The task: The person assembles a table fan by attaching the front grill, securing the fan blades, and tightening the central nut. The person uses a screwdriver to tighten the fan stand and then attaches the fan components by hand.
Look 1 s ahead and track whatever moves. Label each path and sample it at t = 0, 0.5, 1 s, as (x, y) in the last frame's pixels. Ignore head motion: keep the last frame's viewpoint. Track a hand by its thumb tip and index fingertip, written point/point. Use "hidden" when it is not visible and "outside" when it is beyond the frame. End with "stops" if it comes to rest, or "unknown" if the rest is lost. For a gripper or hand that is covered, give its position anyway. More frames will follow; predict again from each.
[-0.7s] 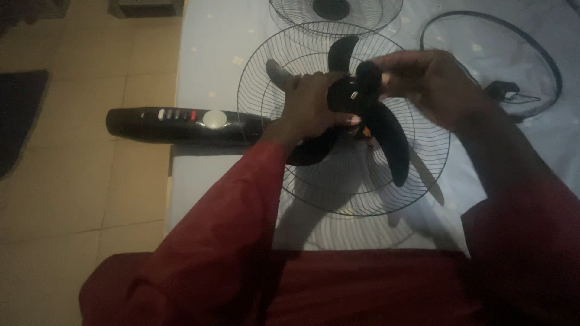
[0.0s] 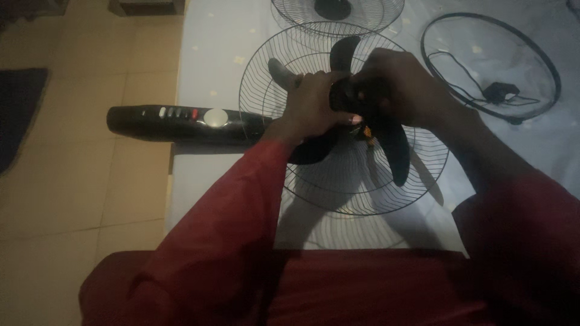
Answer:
right hand: (363, 97)/(356, 85) (349, 93)/(358, 80) (349, 83)/(378, 88)

